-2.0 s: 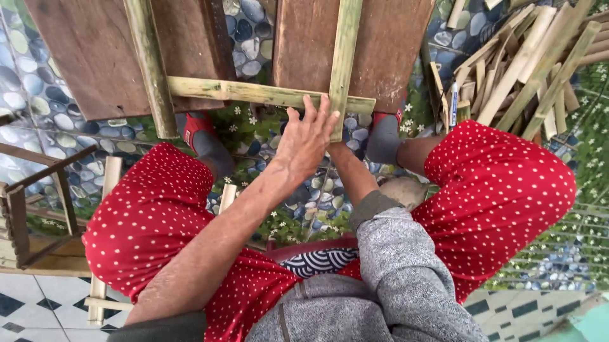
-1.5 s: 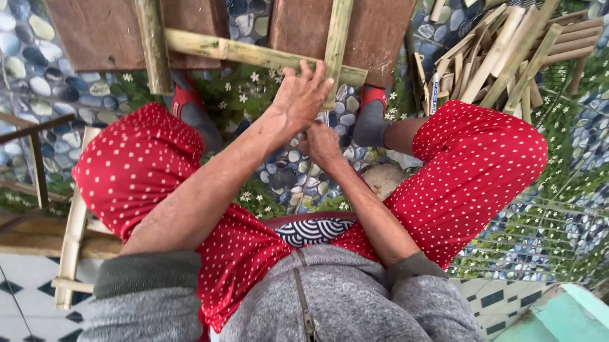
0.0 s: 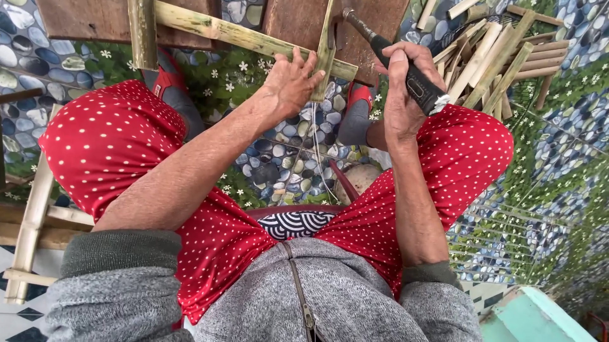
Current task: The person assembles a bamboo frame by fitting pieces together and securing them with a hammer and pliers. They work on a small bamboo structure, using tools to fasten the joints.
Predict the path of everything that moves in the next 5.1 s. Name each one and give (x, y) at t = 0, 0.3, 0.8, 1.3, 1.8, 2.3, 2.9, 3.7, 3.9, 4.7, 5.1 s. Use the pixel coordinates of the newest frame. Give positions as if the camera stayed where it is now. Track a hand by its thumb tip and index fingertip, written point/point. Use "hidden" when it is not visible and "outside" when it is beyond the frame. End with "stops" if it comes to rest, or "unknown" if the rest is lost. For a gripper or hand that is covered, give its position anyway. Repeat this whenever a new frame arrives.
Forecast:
claw hammer with black grip: (385, 51) (356, 70) (354, 88) (357, 93) (356, 85) (412, 57) (367, 51) stops
red-handled pliers: hidden hidden hidden hidden hidden hidden hidden hidden (418, 159) (412, 158) (461, 188)
green bamboo frame: (245, 38) (244, 38) (246, 41) (243, 36) (244, 38) (241, 40) (228, 40) stops
left hand: (303, 89)/(324, 70) (305, 94)/(324, 70) (308, 100)/(325, 70) (337, 82)/(310, 30) (344, 70)/(309, 21) (340, 71)/(307, 18) (337, 74)/(304, 20) (304, 68)/(300, 13) (303, 68)/(297, 9) (306, 78)/(301, 19) (308, 74)/(301, 15)
right hand: (397, 56)/(385, 57) (366, 85)/(356, 80) (359, 106)/(352, 100) (363, 110)/(353, 107) (368, 103)/(359, 99) (431, 69)/(426, 64) (391, 102)/(376, 96) unknown

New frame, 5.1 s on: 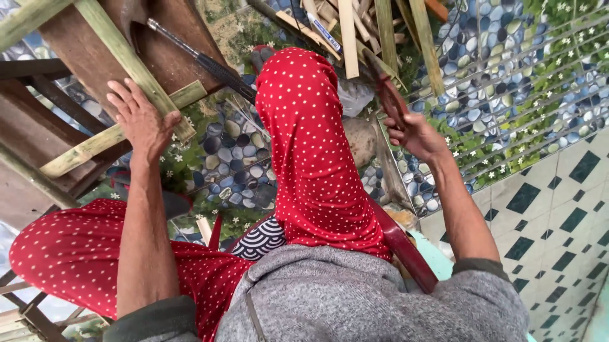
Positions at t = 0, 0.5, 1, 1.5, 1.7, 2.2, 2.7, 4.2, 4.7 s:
red-handled pliers: (386, 87) (310, 11) (177, 124) (176, 141) (179, 139) (181, 134) (171, 139) (179, 121) (180, 115)
left hand: (181, 110)/(125, 80) (183, 116)/(125, 84) (189, 108)/(130, 83) (189, 106)/(134, 81) (188, 106)/(134, 81) (188, 108)/(134, 82) (191, 107)/(135, 83) (188, 115)/(161, 105) (188, 113)/(161, 103)
right hand: (403, 118)/(387, 111) (311, 108)/(280, 45) (192, 145)/(191, 132) (187, 143)/(191, 129) (190, 143)/(191, 120) (192, 137)/(197, 136) (187, 142)/(194, 143) (213, 138)/(203, 130) (218, 132)/(204, 120)

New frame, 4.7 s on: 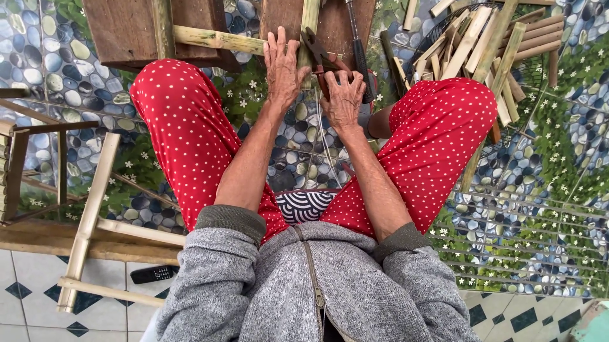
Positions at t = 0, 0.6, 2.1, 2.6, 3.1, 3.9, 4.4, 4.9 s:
red-handled pliers: (322, 63) (323, 63) (322, 59) (323, 57) (323, 59) (308, 64) (304, 60) (302, 53)
left hand: (307, 69)/(300, 47) (309, 68)/(300, 47) outside unknown
right hand: (326, 98)/(330, 80) (327, 96)/(332, 77) (321, 96)/(339, 68) (325, 94)/(342, 62) (323, 95)/(341, 70) (302, 88)/(306, 72) (294, 84)/(303, 61) (293, 78)/(299, 58)

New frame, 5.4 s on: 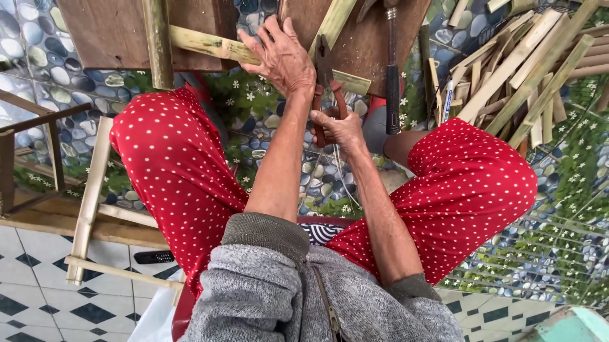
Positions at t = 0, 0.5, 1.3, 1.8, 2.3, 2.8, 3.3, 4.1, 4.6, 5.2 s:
red-handled pliers: (327, 84) (327, 82) (328, 80) (334, 85) (332, 76) (340, 76) (335, 69) stops
green bamboo frame: (238, 51) (239, 52) (248, 36) (248, 41) (249, 79) (253, 58) (249, 55) (250, 51) (252, 47) (249, 52)
left hand: (288, 23)/(274, 22) (290, 23)/(274, 21) (305, 33)/(284, 5) (304, 80)/(291, 45) (303, 152)/(302, 114) (328, 132)/(334, 100) (330, 128)/(336, 95) (336, 117)/(334, 91) (338, 114)/(334, 89) (337, 119)/(334, 94)
right hand: (309, 113)/(318, 119) (311, 113)/(316, 120) (313, 99)/(327, 93) (320, 127)/(346, 103) (320, 119)/(346, 97) (321, 124)/(349, 101) (323, 115)/(348, 94) (328, 114)/(348, 96) stops

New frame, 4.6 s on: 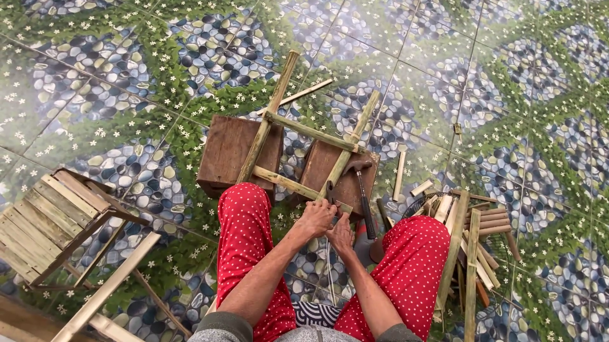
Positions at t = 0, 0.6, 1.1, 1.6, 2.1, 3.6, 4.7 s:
left hand: (333, 228)/(330, 211) (333, 228)/(331, 211) (321, 188)/(327, 170) (321, 174)/(323, 161) (321, 185)/(322, 179) (315, 211)/(309, 207) (314, 211)/(306, 206)
right hand: (328, 226)/(338, 216) (327, 225)/(338, 215) (322, 226)/(339, 218) (322, 226)/(340, 217) (318, 229)/(335, 222) (348, 230)/(353, 215) (339, 234)/(350, 218)

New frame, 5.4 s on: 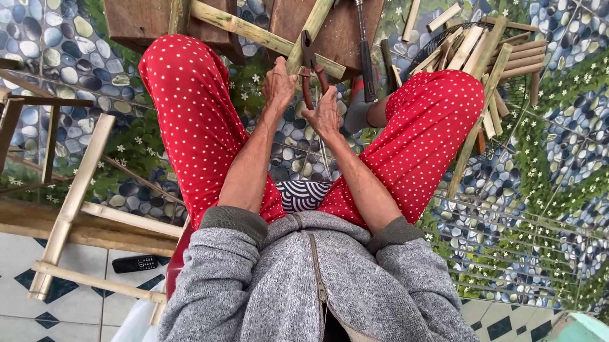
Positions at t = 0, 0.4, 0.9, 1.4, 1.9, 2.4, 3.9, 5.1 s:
left hand: (295, 76)/(285, 70) (294, 77)/(284, 71) (294, 77)/(285, 66) (295, 78)/(286, 66) (294, 79)/(286, 71) (295, 77)/(286, 69) (293, 78)/(286, 70) (283, 81)/(286, 72)
right hand: (304, 109)/(324, 93) (303, 108)/(326, 91) (304, 110)/(326, 92) (311, 111)/(332, 89) (315, 111)/(334, 87) (325, 105)/(336, 83) (302, 98)/(326, 89) (316, 77)/(312, 92)

